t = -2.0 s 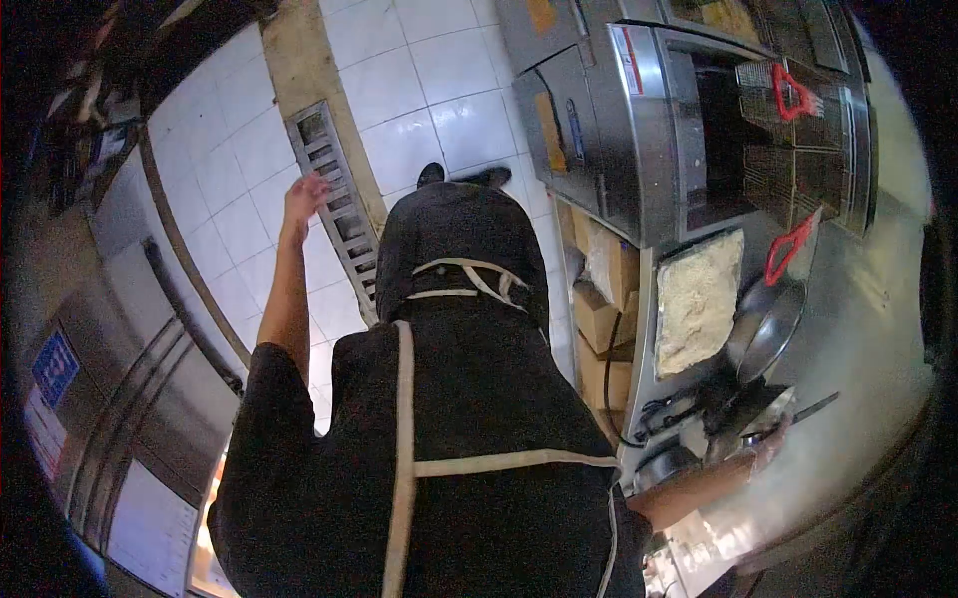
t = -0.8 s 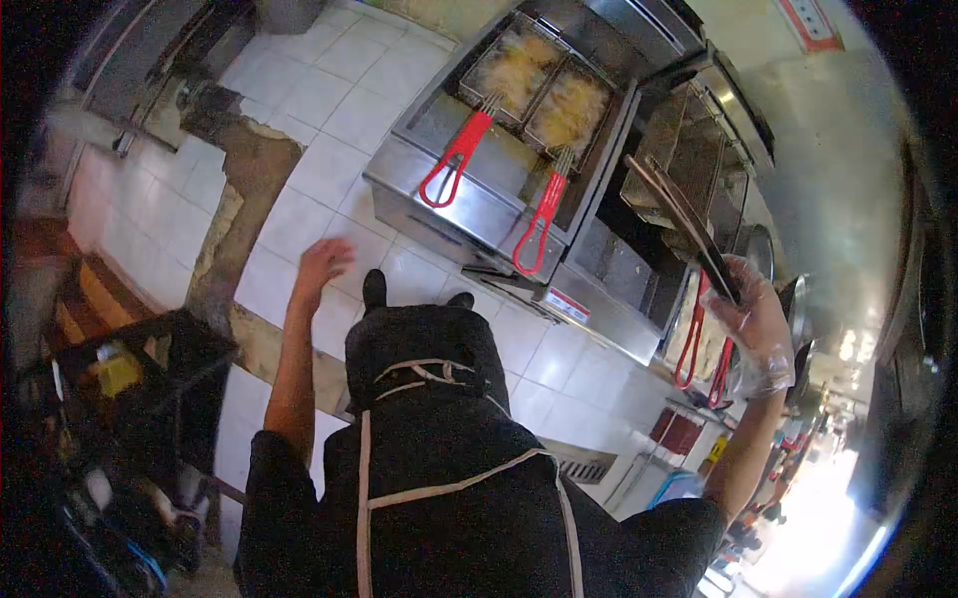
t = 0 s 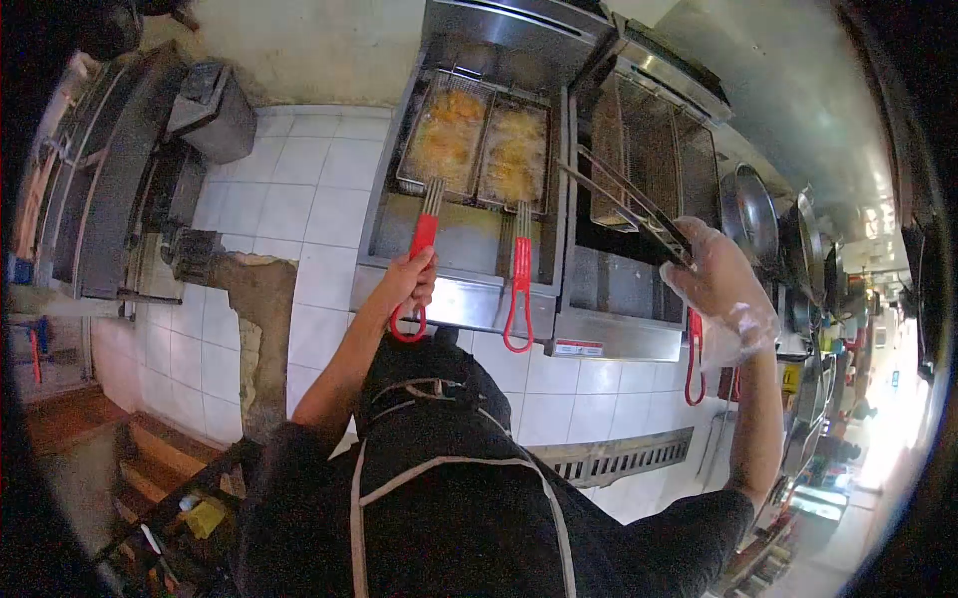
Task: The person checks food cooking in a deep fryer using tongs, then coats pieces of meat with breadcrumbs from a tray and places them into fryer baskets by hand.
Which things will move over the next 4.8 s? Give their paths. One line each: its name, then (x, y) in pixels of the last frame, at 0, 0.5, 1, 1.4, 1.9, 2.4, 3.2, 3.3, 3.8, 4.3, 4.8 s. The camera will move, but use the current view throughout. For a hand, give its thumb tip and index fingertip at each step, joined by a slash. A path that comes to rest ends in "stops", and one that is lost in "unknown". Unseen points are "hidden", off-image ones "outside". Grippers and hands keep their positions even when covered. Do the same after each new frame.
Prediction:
metal tongs with black grips: (629, 206) (484, 150) (455, 139) (454, 141) (453, 143) (447, 154) (460, 153) (447, 158) (438, 167) (455, 155) (453, 161)
wire fryer basket with red handle: (445, 147) (457, 148) (470, 141) (472, 137) (473, 149) stops
left hand: (430, 248)/(434, 265) (407, 230)/(412, 252) (404, 261)/(405, 286) (414, 258)/(417, 281) (415, 234)/(417, 256) (428, 241)/(432, 261) (429, 248)/(432, 267) (431, 244)/(434, 264) (419, 243)/(423, 262) stops
right hand: (680, 270)/(685, 229) (537, 180)/(543, 162) (484, 149)/(492, 144) (435, 149)/(443, 147) (475, 158)/(491, 150) (475, 160)/(479, 159) (483, 174)/(496, 175) (465, 184)/(480, 175) (461, 180)/(474, 171) (482, 174)/(489, 171) (476, 186)/(488, 175)

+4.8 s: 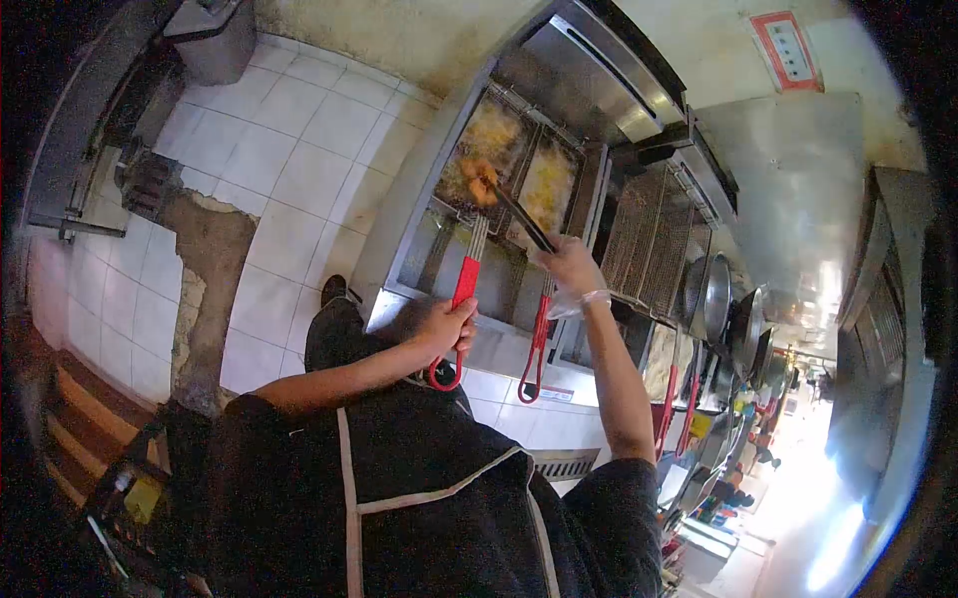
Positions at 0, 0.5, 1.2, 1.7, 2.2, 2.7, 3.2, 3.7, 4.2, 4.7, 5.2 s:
metal tongs with black grips: (521, 217) (530, 227) (543, 213) (540, 208) (560, 191) (532, 245) (575, 227) (582, 213) (617, 234) (625, 253) (655, 280)
golden fried meat piece: (482, 176) (494, 180) (516, 158) (520, 143) (536, 135) hidden hidden hidden hidden hidden hidden
left hand: (473, 299)/(473, 315) (474, 299)/(472, 317) (471, 299)/(470, 316) (472, 300)/(472, 316) (468, 300)/(469, 317) (471, 310)/(472, 327) (478, 316)/(471, 336) (469, 329)/(463, 347) (477, 314)/(471, 333) (542, 361)/(527, 360) (570, 346)/(562, 364)
right hand: (541, 255)/(549, 244) (549, 262)/(552, 255) (565, 259)/(559, 254) (549, 259)/(554, 248) (569, 239)/(566, 237) (537, 272)/(544, 247) (593, 272)/(605, 245) (593, 257)/(606, 233) (620, 281)/(635, 262) (625, 298)/(638, 287) (666, 307)/(667, 298)

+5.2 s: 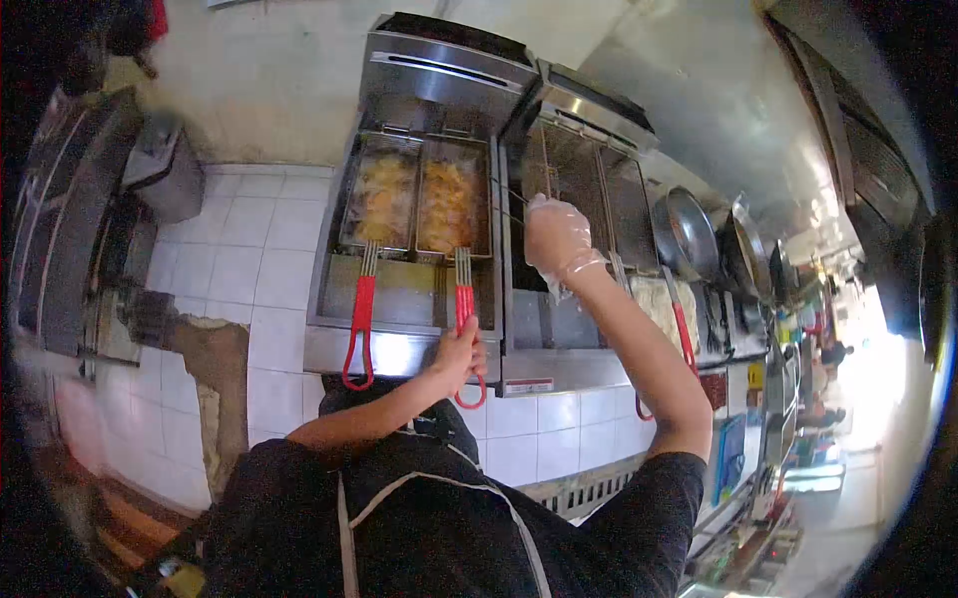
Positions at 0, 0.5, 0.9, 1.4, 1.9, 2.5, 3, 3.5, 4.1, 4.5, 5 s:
metal tongs with black grips: (513, 206) (486, 211) (463, 224) (475, 230) (487, 236) (463, 238) (477, 230) (442, 228) (471, 219) (484, 183) (482, 243)
left hand: (474, 316)/(477, 338) (464, 347)/(470, 361) (463, 337)/(467, 357) (463, 313)/(469, 330) (469, 338)/(473, 357) (464, 329)/(469, 346) (460, 330)/(464, 347) (456, 331)/(460, 348) (469, 304)/(472, 322) (473, 315)/(473, 330) (378, 338)/(386, 332)
right hand: (542, 227)/(542, 220) (505, 224)/(506, 218) (476, 217)/(478, 214) (500, 200)/(503, 200) (502, 236)/(502, 233) (488, 234)/(491, 232) (502, 227)/(506, 220) (463, 227)/(466, 224) (489, 226)/(491, 224) (506, 217)/(511, 217) (489, 280)/(486, 287)

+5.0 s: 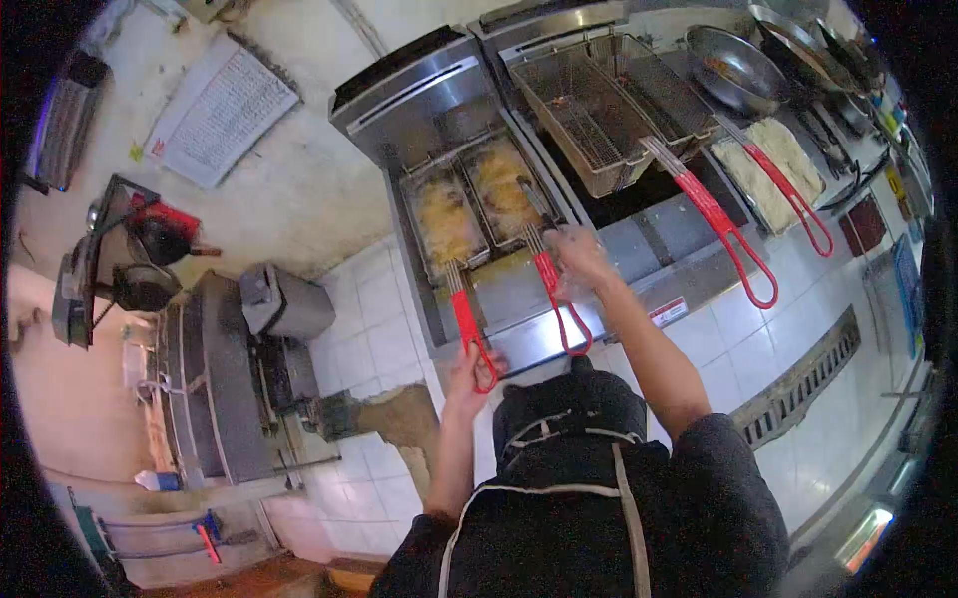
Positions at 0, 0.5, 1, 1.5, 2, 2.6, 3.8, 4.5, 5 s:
metal tongs with black grips: (539, 206) (554, 253) (613, 376) (613, 376) (613, 376) hidden hidden hidden hidden
left hand: (472, 344)/(483, 335) (452, 371)/(470, 364) (361, 429)/(369, 421) (413, 456)/(421, 451) (648, 482)/(651, 473) (745, 405)/(740, 407) (872, 381)/(872, 386) (920, 308)/(917, 318) (918, 298)/(916, 300)
right hand: (548, 240)/(555, 246) (550, 271)/(570, 264) (619, 446)/(624, 423) (540, 331)/(548, 330) (699, 543)/(706, 526) unknown

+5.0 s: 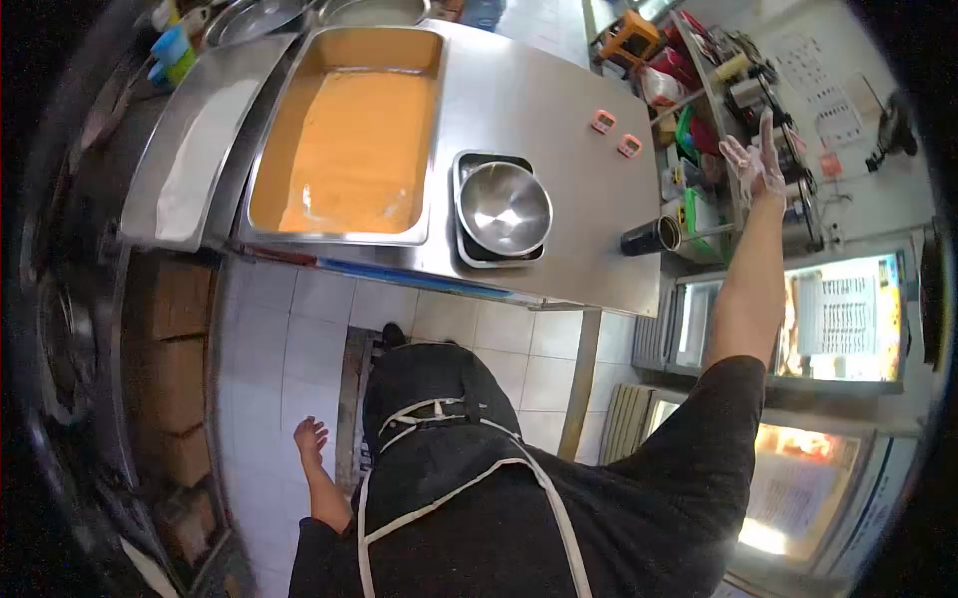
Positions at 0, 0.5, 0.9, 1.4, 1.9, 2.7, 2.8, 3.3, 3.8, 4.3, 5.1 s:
small pink digital timer: (602, 121) (602, 121) (601, 119) (634, 91) (442, 292) outside outside (154, 559) (140, 550) stops
left hand: (311, 418)/(314, 418) (320, 403)/(321, 401) (372, 441)/(378, 442) (409, 495)/(406, 492) (444, 576)/(440, 570) outside outside outside outside outside unknown
right hand: (766, 137)/(753, 135) (653, 95)/(670, 100) (603, 100)/(601, 109) (602, 79)/(595, 72) outside outside outside (156, 562)/(154, 557) (138, 548)/(135, 544) outside/(158, 597) outside/(159, 596)

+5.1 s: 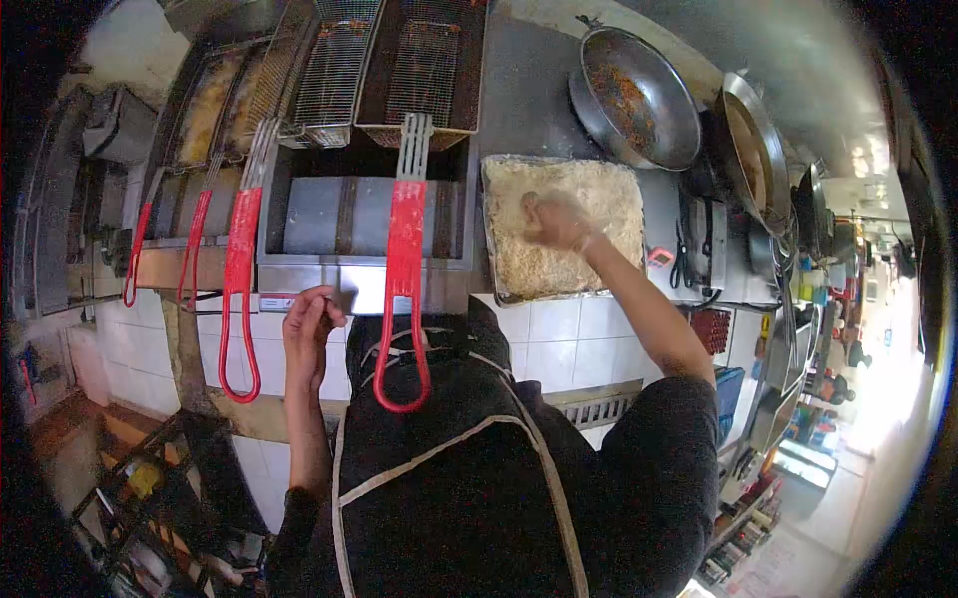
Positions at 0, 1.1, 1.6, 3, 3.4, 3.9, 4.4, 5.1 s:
breadcrumb-coated raw meat piece: hidden hidden (534, 244) (398, 108) (418, 112) (418, 112) (406, 115) (390, 98)
left hand: (317, 298)/(329, 291) (313, 271)/(319, 257) (184, 306)/(217, 266) (226, 259)/(254, 206) (237, 252)/(261, 207) (234, 251)/(260, 204) (220, 253)/(255, 202) (222, 253)/(255, 195)
right hand: (530, 237)/(531, 209) (571, 206)/(589, 194) (547, 235)/(568, 214) (427, 102)/(414, 74) (597, 182)/(600, 151) (451, 95)/(448, 71) (410, 116)/(405, 100) (421, 121)/(382, 96)

